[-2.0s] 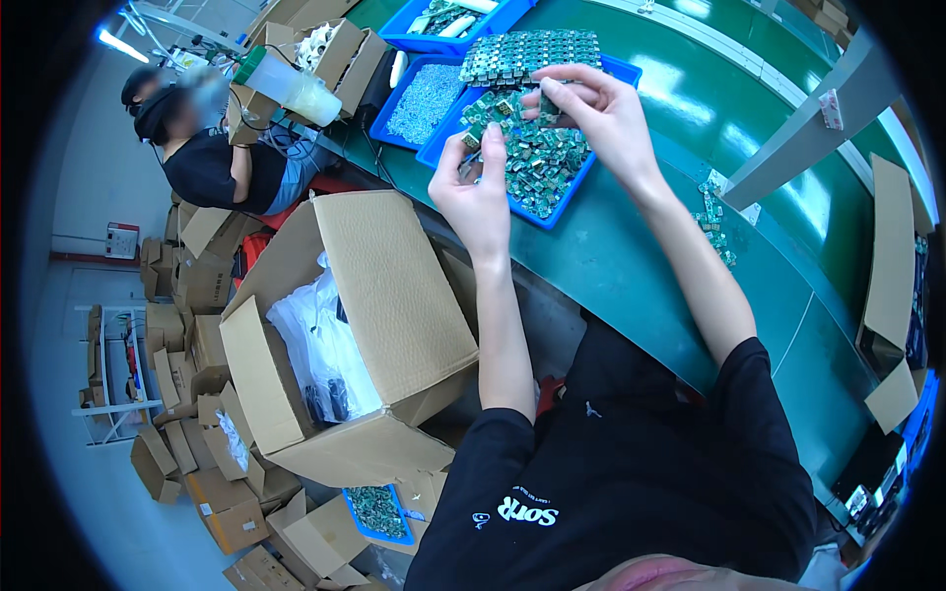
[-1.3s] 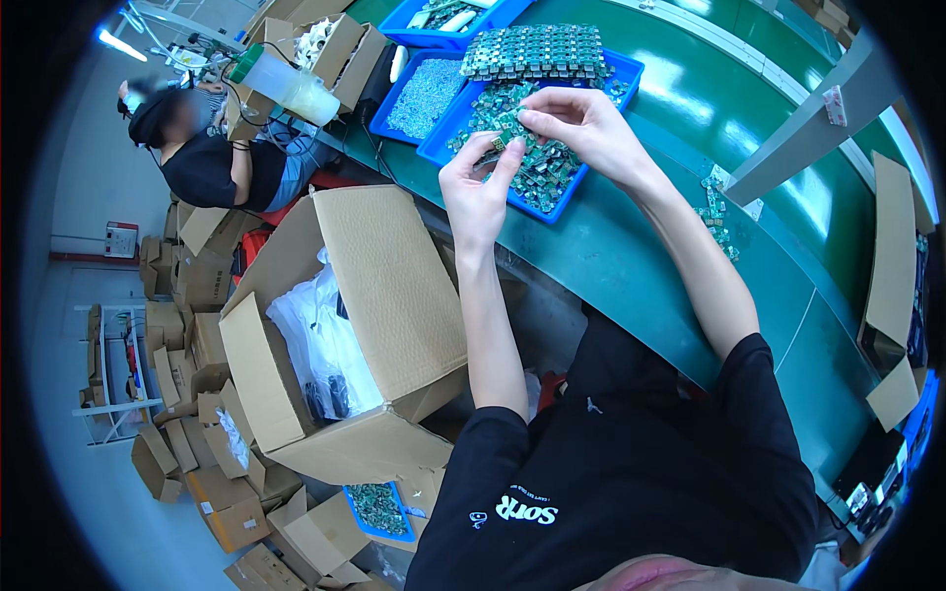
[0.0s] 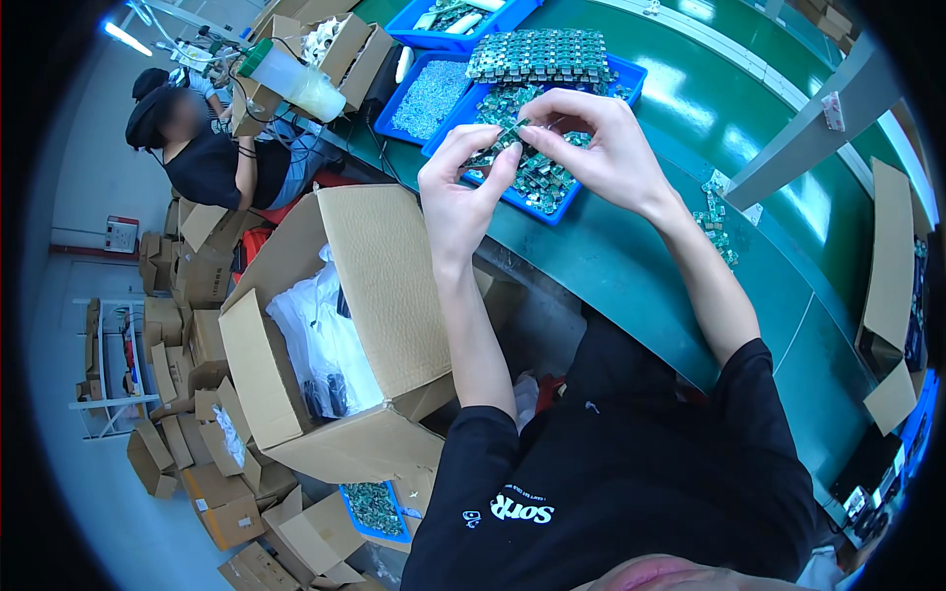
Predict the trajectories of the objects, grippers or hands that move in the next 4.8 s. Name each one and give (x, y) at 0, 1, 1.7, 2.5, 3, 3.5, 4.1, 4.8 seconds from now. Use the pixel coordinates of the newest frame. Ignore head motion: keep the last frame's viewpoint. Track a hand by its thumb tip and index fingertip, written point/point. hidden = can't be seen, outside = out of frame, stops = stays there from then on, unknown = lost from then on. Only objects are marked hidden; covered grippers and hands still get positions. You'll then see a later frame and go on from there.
left hand: (518, 151)/(505, 131) (516, 142)/(502, 126) (525, 162)/(513, 147) (520, 147)/(504, 144) (510, 123)/(496, 129) (527, 128)/(524, 115) (517, 142)/(517, 134) (523, 134)/(513, 135)

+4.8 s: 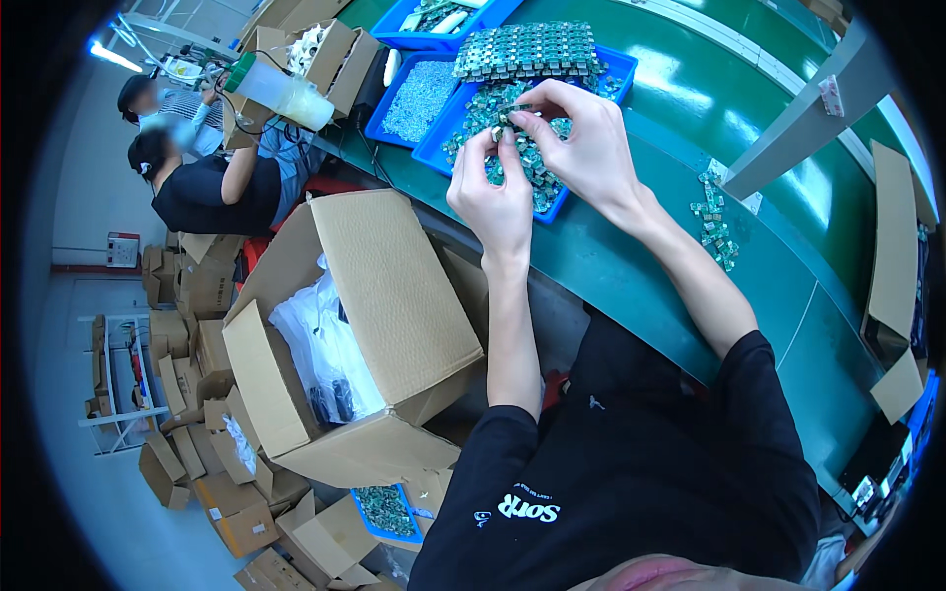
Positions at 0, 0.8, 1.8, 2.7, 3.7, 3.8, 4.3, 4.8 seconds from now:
green circuit board panel: (525, 49) (525, 49) (510, 50) (618, 385) (635, 485) (635, 484) (623, 464) (617, 463)
left hand: (511, 135)/(500, 136) (500, 134)/(496, 133) (485, 123)/(494, 126) (592, 381)/(579, 361) (635, 467)/(622, 454) (634, 465)/(619, 454) (617, 458)/(612, 448) (605, 470)/(605, 456)
right hand: (519, 117)/(523, 105) (536, 117)/(530, 96) (529, 73)/(549, 3) (673, 345)/(668, 322) (640, 445)/(644, 448) (636, 443)/(640, 447) (635, 441)/(636, 433) (624, 437)/(627, 438)

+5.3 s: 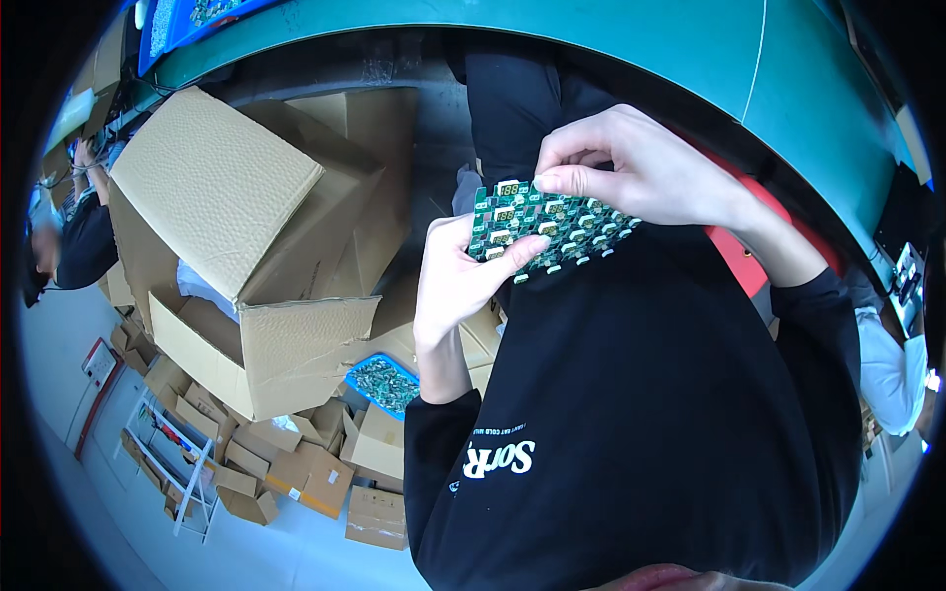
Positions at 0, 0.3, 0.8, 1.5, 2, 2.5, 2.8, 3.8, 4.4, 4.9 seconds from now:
green circuit board panel: (551, 229) (544, 226) (534, 222) (526, 225) (527, 225) (531, 224) (518, 226) (528, 210) (530, 212) (530, 219)
left hand: (543, 243)/(539, 220) (538, 240)/(534, 218) (535, 222)/(527, 212) (534, 221)/(527, 206) (532, 223)/(527, 207) (533, 226)/(526, 212) (527, 219)/(520, 205) (512, 219)/(507, 198) stops
right hand: (545, 183)/(558, 184) (537, 184)/(546, 182) (534, 181)/(537, 167) (533, 184)/(540, 172) (529, 181)/(537, 170) (525, 182)/(531, 171) (518, 184)/(526, 175) (547, 167)/(535, 152) (578, 166)/(560, 158) (597, 183)/(582, 172)

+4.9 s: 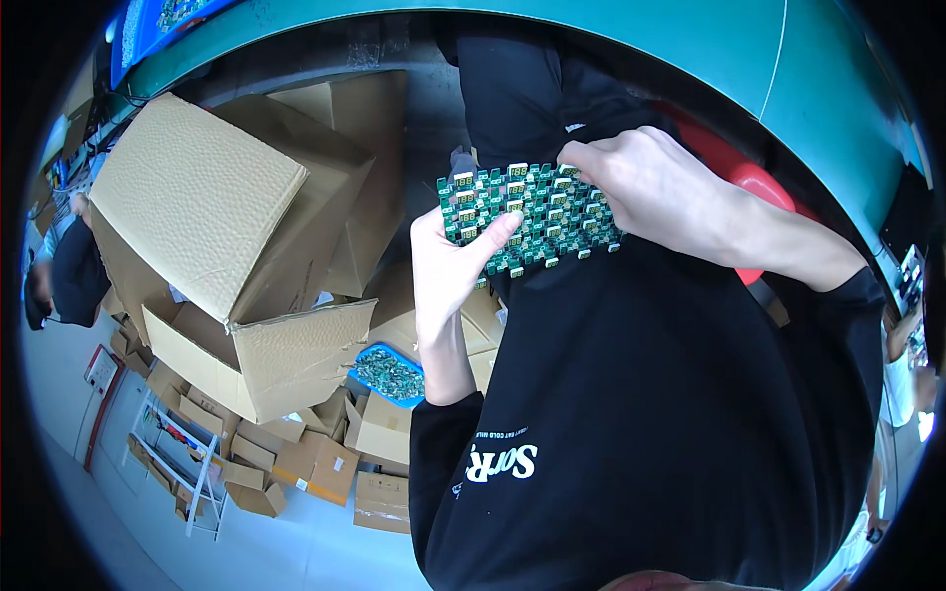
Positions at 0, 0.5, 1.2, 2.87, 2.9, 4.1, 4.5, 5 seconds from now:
green circuit board panel: (532, 219) (530, 224) (538, 217) (536, 219) (533, 219) (513, 175) (534, 191) (536, 198)
left hand: (516, 218)/(509, 199) (517, 221)/(510, 201) (526, 217)/(520, 195) (497, 223)/(486, 191) (493, 223)/(482, 190) (467, 175)/(454, 148) (495, 178)/(482, 147) (445, 251)/(478, 163)
right hand: (604, 180)/(589, 168) (619, 193)/(579, 169) (552, 176)/(533, 162) (505, 30)/(472, 37) (493, 7)/(459, 16) (264, 43)/(274, 28) (542, 155)/(537, 142) (587, 170)/(557, 158)

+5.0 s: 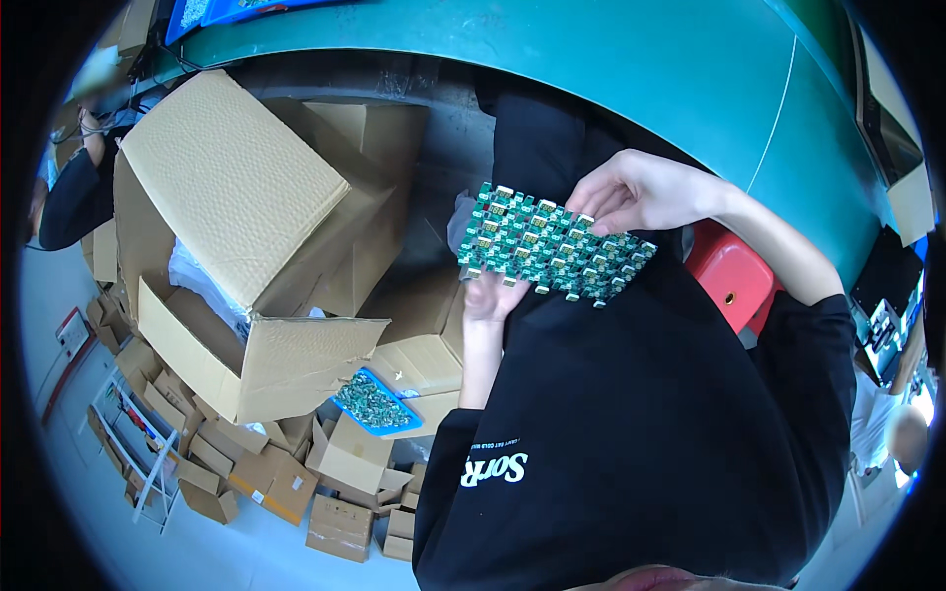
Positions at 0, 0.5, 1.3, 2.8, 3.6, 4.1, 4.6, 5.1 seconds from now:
green circuit board panel: (553, 247) (543, 238) (534, 241) (546, 239) (533, 239) (538, 228) (551, 266) (357, 99)
wide green circuit board strip: hidden hidden hidden hidden hidden hidden (582, 222) (561, 32)
left hand: (466, 282)/(503, 209) (543, 251)/(531, 220) (538, 248)/(530, 225) (547, 249)/(528, 218) (546, 243)/(530, 219) (544, 244)/(525, 216) (564, 271)/(561, 249) (305, 92)/(294, 64)
right hand: (599, 229)/(576, 215) (595, 224)/(575, 206) (605, 223)/(577, 199) (574, 199)/(574, 202) (575, 212)/(566, 200) (583, 202)/(576, 196) (592, 231)/(583, 224) outside

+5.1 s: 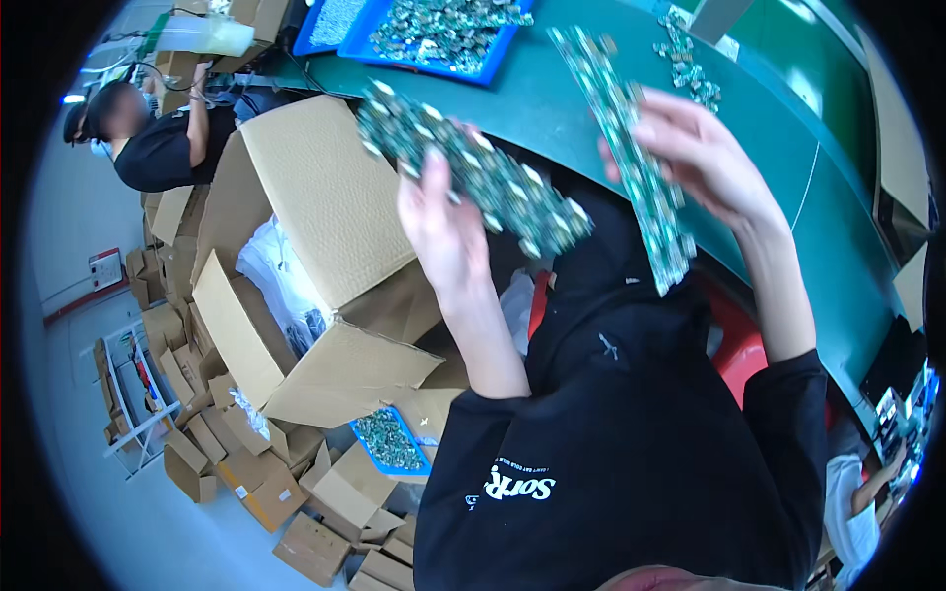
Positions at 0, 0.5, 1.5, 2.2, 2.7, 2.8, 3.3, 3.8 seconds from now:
green circuit board panel: (473, 170) (447, 58) (523, 144) (539, 155) (574, 214) (578, 224) (590, 250) (601, 301)
wide green circuit board strip: (628, 151) (467, 2) (462, 11) (462, 11) hidden hidden hidden hidden
left hand: (438, 153)/(428, 126) (410, 57)/(402, 49) (530, 159)/(521, 147) (550, 173)/(542, 165) (568, 240)/(566, 211) (575, 247)/(574, 217) (589, 267)/(593, 240) (603, 309)/(605, 282)
right hand: (632, 127)/(603, 112) outside (573, 145)/(572, 128) (593, 161)/(597, 145) (609, 229)/(615, 220) (612, 237)/(619, 231) (615, 261)/(619, 253) (595, 255)/(582, 250)

